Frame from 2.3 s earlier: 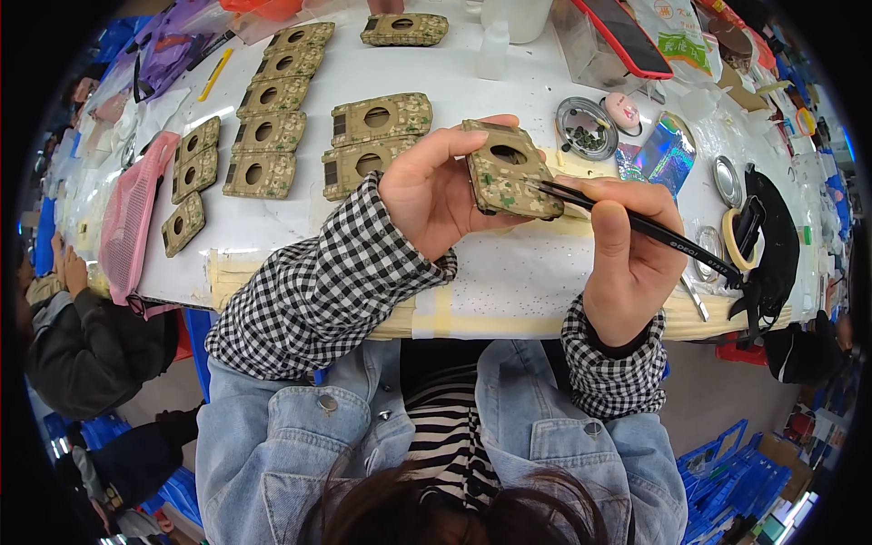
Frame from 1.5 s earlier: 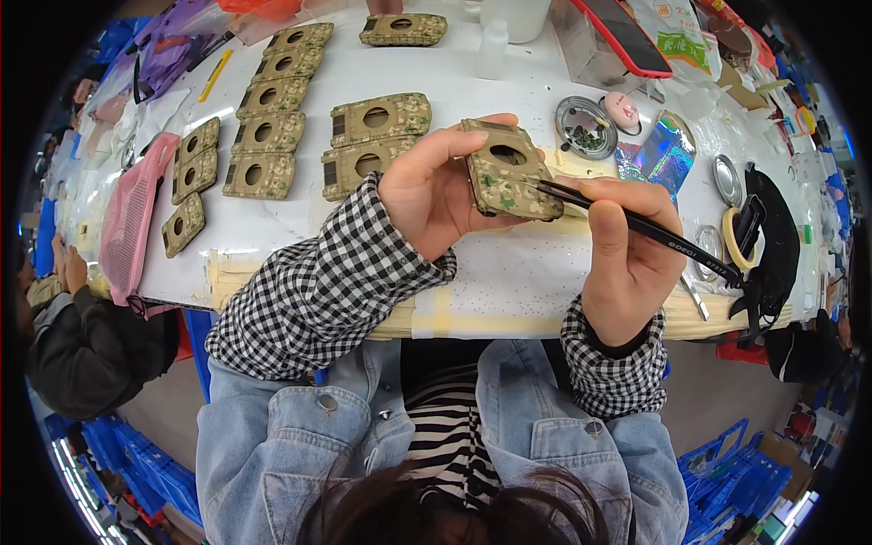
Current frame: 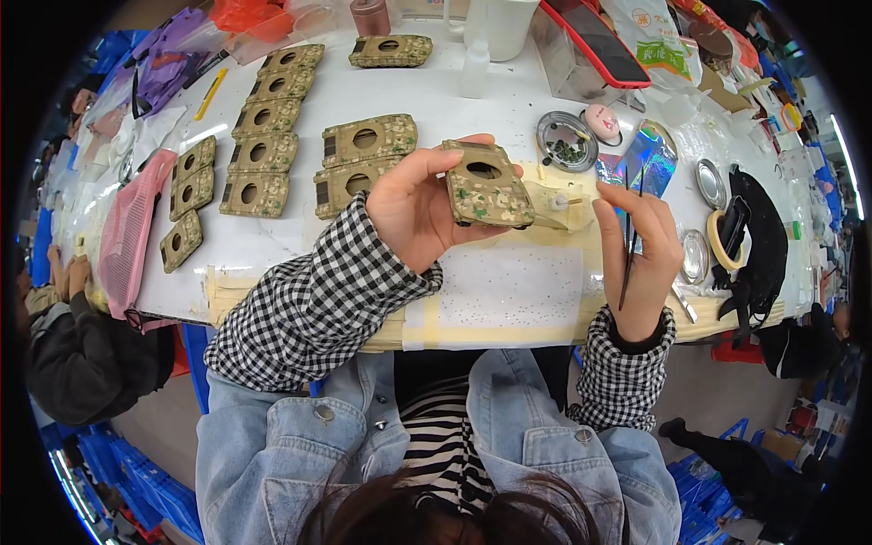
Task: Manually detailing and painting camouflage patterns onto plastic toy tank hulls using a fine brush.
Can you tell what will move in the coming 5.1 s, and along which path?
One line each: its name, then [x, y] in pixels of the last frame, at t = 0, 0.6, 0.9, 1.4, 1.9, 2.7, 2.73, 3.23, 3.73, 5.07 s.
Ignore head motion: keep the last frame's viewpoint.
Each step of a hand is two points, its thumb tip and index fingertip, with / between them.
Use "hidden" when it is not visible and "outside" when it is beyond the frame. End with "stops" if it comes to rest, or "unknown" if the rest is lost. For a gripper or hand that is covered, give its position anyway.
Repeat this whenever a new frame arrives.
black tweezers: [632, 238] [614, 233] [608, 233] [661, 250] [619, 224] [618, 223] [618, 223] [609, 224] [650, 298] [636, 302]
thin needle applicator with yellowish handle: [574, 202] [574, 202] [570, 199] [583, 199] [559, 190] stops
right hand: [602, 206]/[613, 190] [587, 207]/[595, 194] [583, 206]/[591, 196] [622, 206]/[630, 194] [596, 185]/[577, 182] [594, 187]/[577, 181] [594, 186]/[577, 180] [584, 194]/[595, 186] [626, 280]/[632, 253] [618, 291]/[602, 290]

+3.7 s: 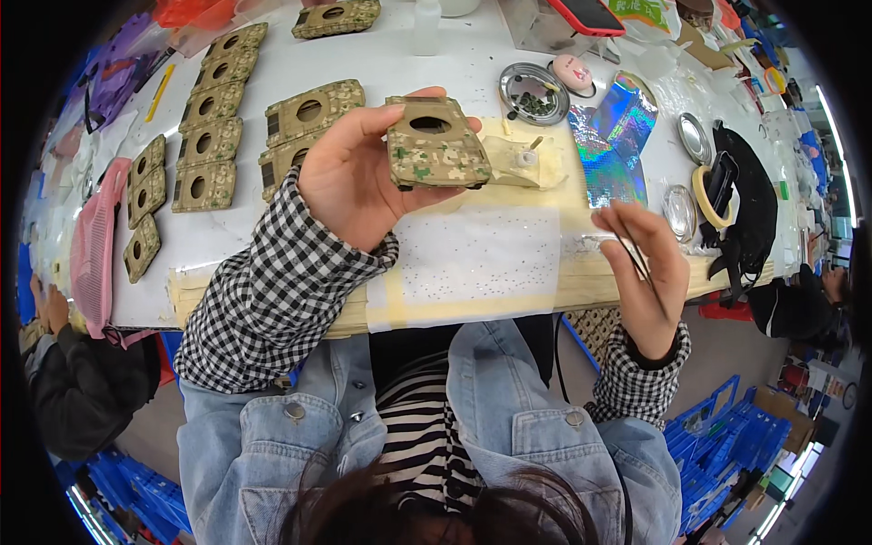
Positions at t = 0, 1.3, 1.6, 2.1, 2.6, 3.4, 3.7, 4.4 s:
camouflage toy tank hull: [435, 143] [428, 141] [428, 142] [439, 147] [439, 165] stops
black tweezers: [636, 259] [621, 263] [625, 260] [655, 185] [570, 69] [528, 57] [526, 54] [537, 37]
left hand: [388, 107]/[448, 96] [385, 108]/[444, 96] [383, 107]/[445, 97] [395, 102]/[454, 102] [404, 105]/[469, 121] [413, 109]/[475, 132] [412, 106]/[472, 131] [408, 100]/[470, 128]
right hand: [608, 240]/[614, 210] [600, 252]/[583, 252] [606, 250]/[588, 247] [630, 175]/[594, 172] [544, 69]/[511, 119] [495, 66]/[487, 114] [493, 63]/[486, 112] [497, 53]/[490, 107]

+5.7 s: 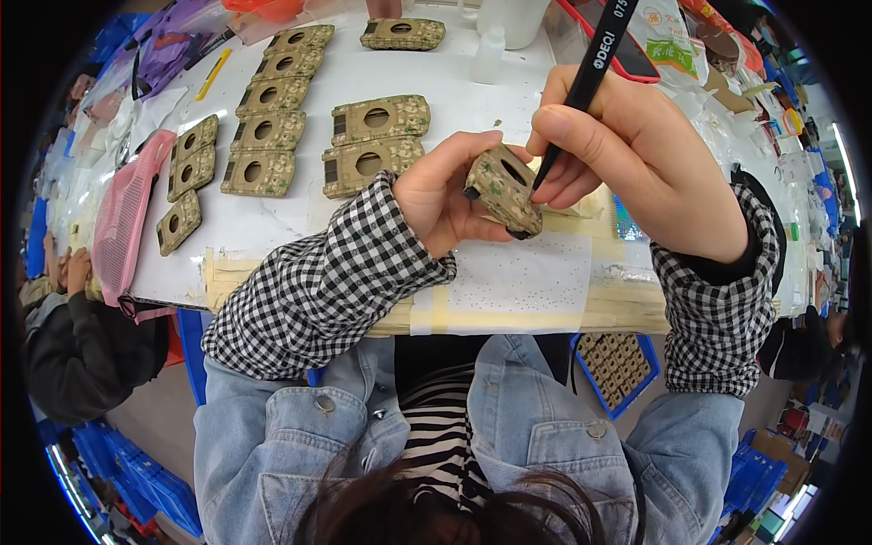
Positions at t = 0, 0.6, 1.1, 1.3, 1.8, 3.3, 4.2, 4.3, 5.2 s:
camouflage toy tank hull: [504, 189] [499, 162] [500, 164] [499, 164] [498, 165] [498, 166] hidden hidden [498, 167]
black tweezers: [583, 89] [685, 215] [628, 242] [623, 245] [623, 245] [622, 245] [621, 246] [621, 246] [639, 217]
left hand: [487, 127]/[531, 161] [456, 116]/[510, 120] stops
right hand: [553, 112]/[553, 149] [649, 202]/[633, 166] [563, 233]/[570, 186] [557, 235]/[565, 188] stops

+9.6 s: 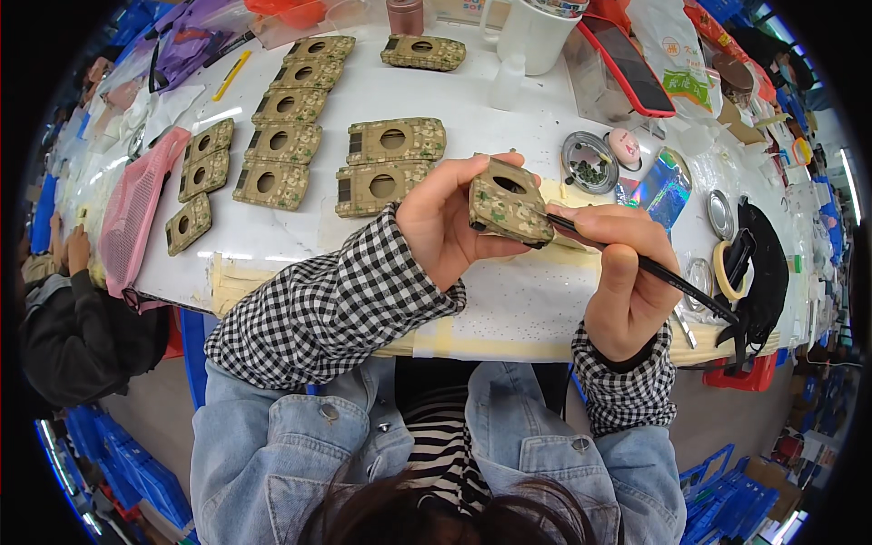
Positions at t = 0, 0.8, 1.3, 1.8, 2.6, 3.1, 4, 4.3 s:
camouflage toy tank hull: [510, 200] [509, 200] [510, 201] [507, 202] [490, 197] [495, 210] [501, 220] [504, 226]
black tweezers: [643, 262] [638, 271] [637, 273] [700, 262] [638, 254] [625, 248] [659, 255] [663, 289]
thin needle applicator with yellowish handle: hidden hidden hidden [591, 215] [596, 215] [564, 218] [603, 243] [622, 277]
left hand: [473, 155]/[522, 163] [473, 155]/[522, 163] [475, 154]/[523, 163] [471, 155]/[521, 162] [467, 152]/[514, 159] [473, 161]/[530, 172] [488, 160]/[529, 141] [501, 170]/[537, 137]
right hand: [601, 245]/[585, 224] [593, 251]/[580, 224] [589, 251]/[579, 226] [681, 251]/[666, 226] [613, 222]/[625, 212] [589, 214]/[582, 204] [640, 236]/[616, 222] [647, 267]/[628, 257]

